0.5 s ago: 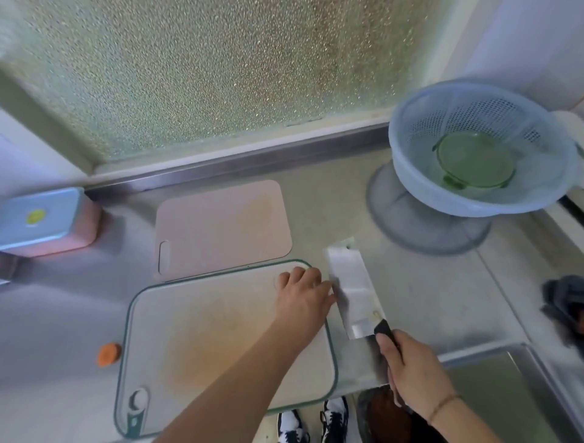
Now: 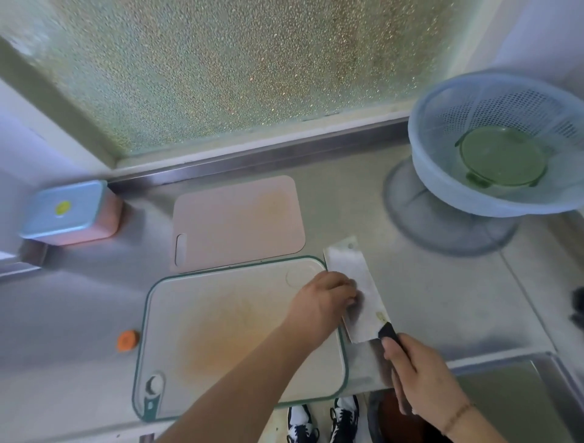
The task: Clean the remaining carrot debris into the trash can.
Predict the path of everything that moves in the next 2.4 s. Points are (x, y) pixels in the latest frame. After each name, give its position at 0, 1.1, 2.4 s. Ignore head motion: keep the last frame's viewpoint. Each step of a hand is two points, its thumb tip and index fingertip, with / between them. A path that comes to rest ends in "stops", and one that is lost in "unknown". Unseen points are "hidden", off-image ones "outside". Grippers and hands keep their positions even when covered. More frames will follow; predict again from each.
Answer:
steel cleaver with black handle: (363, 300) (165, 349) outside
left hand: (348, 294)/(351, 293) (134, 349)/(132, 332) outside
right hand: (384, 339)/(390, 367) (175, 392)/(180, 427) outside

